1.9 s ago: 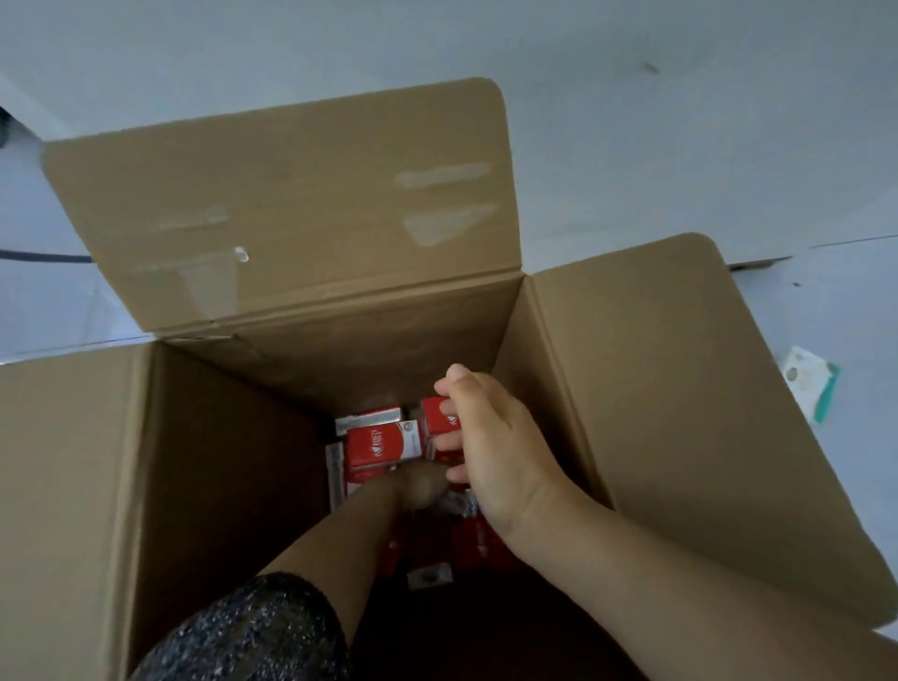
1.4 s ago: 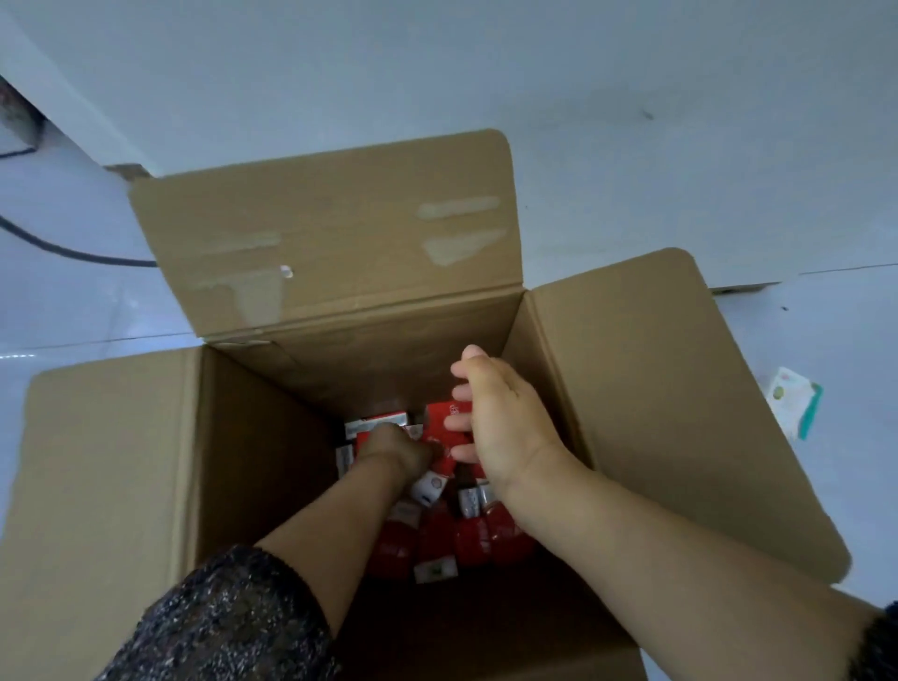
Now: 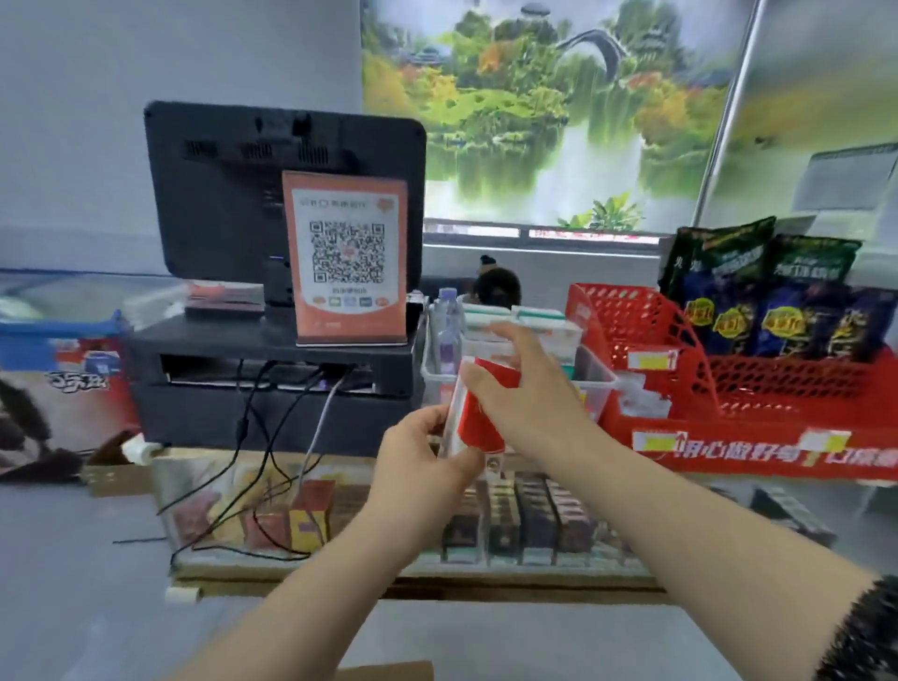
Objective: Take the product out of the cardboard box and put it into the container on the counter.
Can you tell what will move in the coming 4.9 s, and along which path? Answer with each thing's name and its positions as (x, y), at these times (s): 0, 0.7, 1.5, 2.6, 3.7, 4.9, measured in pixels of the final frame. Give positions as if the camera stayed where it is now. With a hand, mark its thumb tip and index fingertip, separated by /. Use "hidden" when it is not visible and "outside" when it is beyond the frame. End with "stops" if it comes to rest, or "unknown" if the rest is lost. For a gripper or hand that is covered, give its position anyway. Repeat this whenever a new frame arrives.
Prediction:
red and white tissue pack: (480, 407) (544, 291) (525, 387) hidden hidden hidden
left hand: (492, 446)/(489, 416) (444, 259)/(445, 249) (452, 297)/(456, 281) (429, 328)/(432, 314) outside outside
right hand: (466, 355)/(487, 314) (527, 275)/(556, 250) (514, 389)/(535, 367) (473, 288)/(459, 292) outside outside

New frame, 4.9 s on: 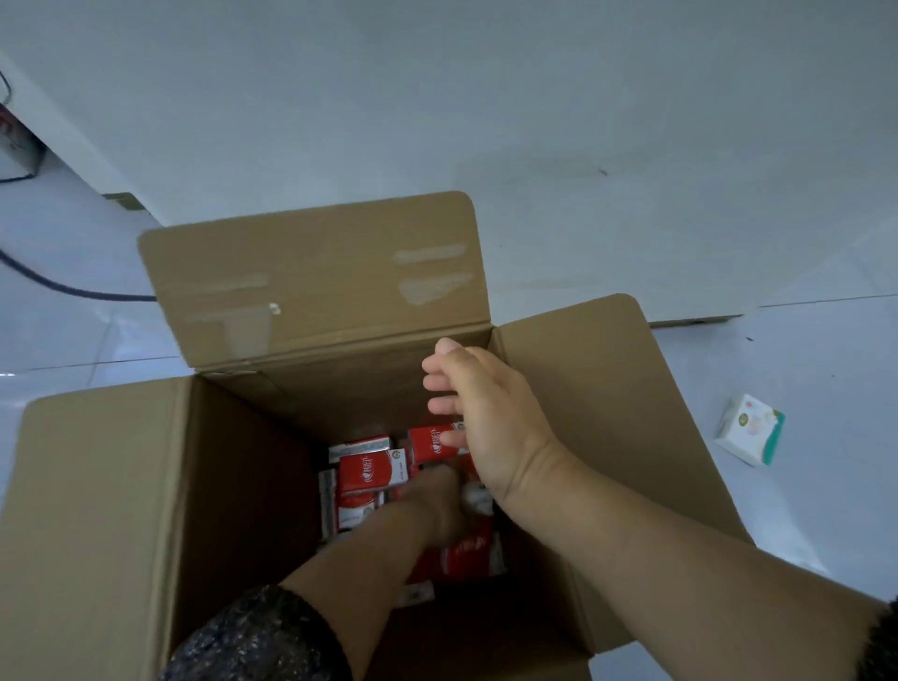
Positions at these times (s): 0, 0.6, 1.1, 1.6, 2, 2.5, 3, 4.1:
red and white tissue pack: (474, 498) (314, 315) hidden hidden hidden hidden hidden hidden
left hand: (485, 505)/(475, 477) (254, 220)/(267, 192) unknown

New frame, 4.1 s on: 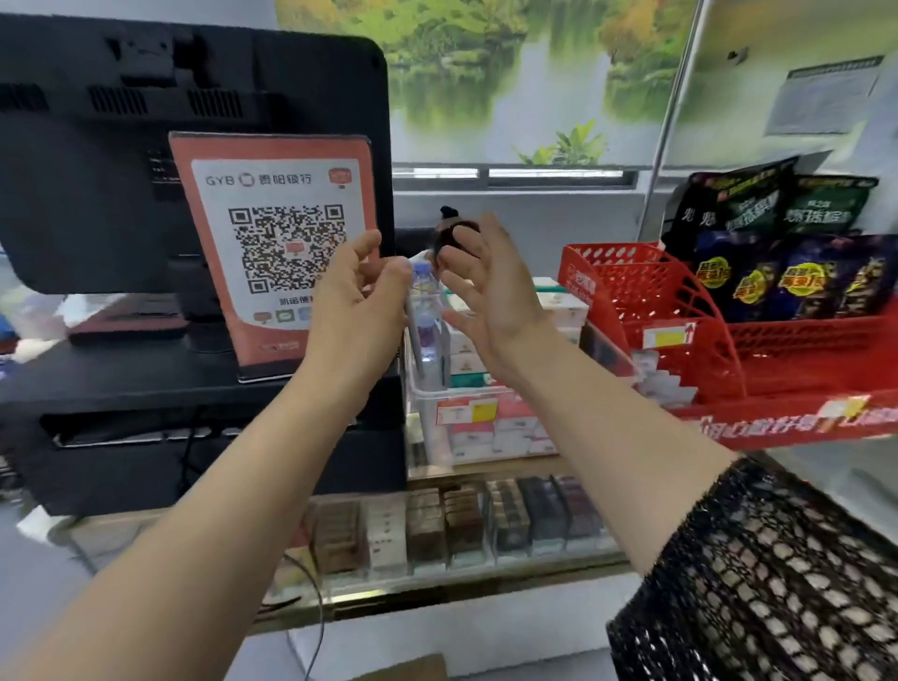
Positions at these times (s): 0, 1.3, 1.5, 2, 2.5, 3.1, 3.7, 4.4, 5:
red and white tissue pack: hidden hidden hidden hidden hidden outside outside (663, 394) (490, 272)
left hand: (402, 255)/(380, 227) outside outside outside outside outside outside (601, 398)/(602, 371) (491, 314)/(448, 240)
right hand: (476, 218)/(446, 229) outside outside outside outside outside outside/(418, 645) (600, 299)/(605, 208) (474, 247)/(513, 203)

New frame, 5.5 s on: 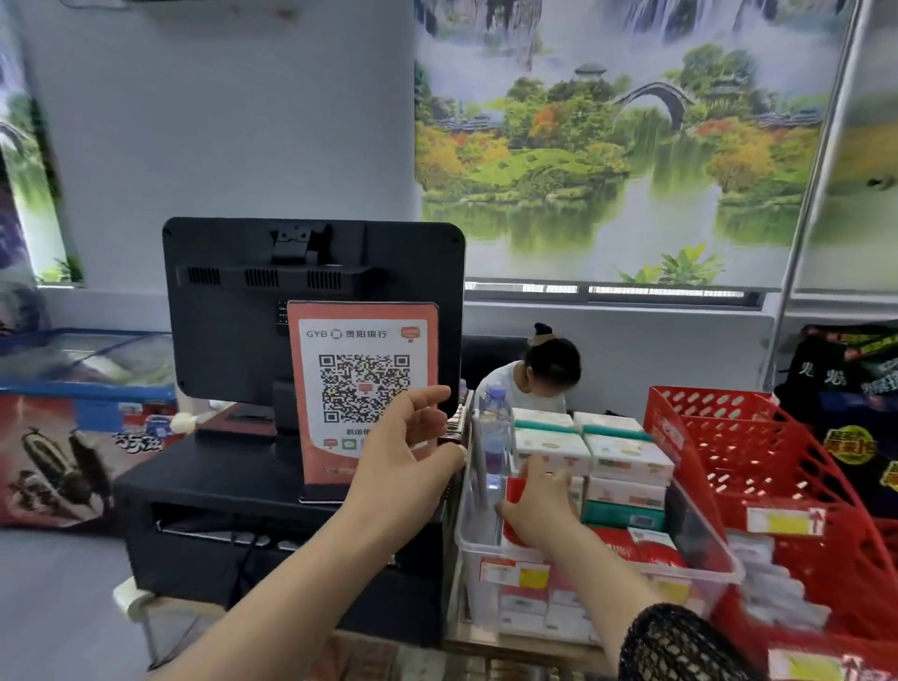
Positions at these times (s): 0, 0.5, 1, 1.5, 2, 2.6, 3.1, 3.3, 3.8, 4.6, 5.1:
red and white tissue pack: (516, 506) (511, 532) (524, 534) stops
left hand: (461, 449)/(459, 391) (458, 467)/(459, 412) (452, 452)/(456, 416) (465, 496)/(465, 464) (482, 668)/(474, 604) outside outside outside outside outside outside
right hand: (496, 499)/(528, 464) (506, 537)/(531, 508) (500, 475)/(507, 491) (520, 486)/(503, 493) (548, 615)/(523, 619) outside outside outside outside outside outside

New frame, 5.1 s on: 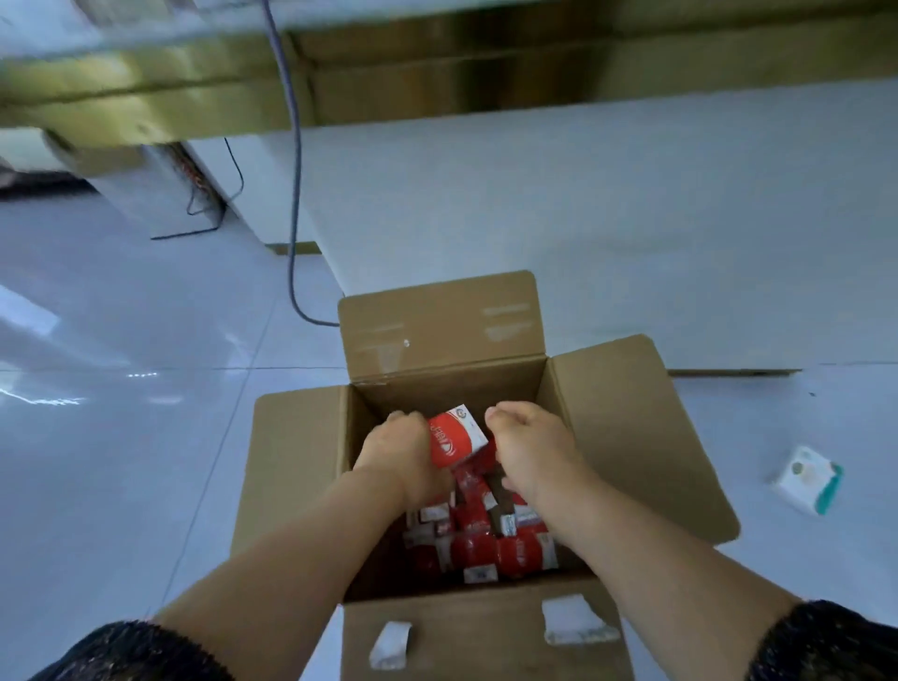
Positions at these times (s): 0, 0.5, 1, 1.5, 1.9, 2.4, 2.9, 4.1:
red and white tissue pack: (452, 437) outside hidden hidden hidden hidden hidden hidden
left hand: (457, 467)/(428, 436) (429, 160)/(338, 17) unknown

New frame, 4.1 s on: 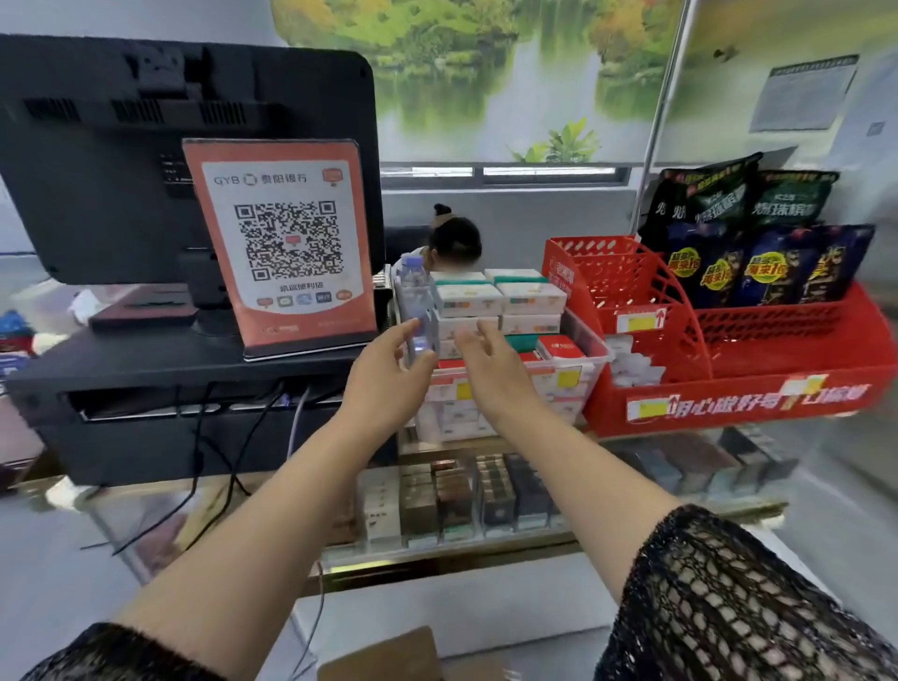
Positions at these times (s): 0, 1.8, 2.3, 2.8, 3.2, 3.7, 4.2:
red and white tissue pack: hidden outside outside outside outside (407, 430) (477, 255)
right hand: (458, 323)/(464, 312) outside outside outside (395, 647)/(390, 647) (415, 363)/(422, 337) (456, 279)/(488, 251)

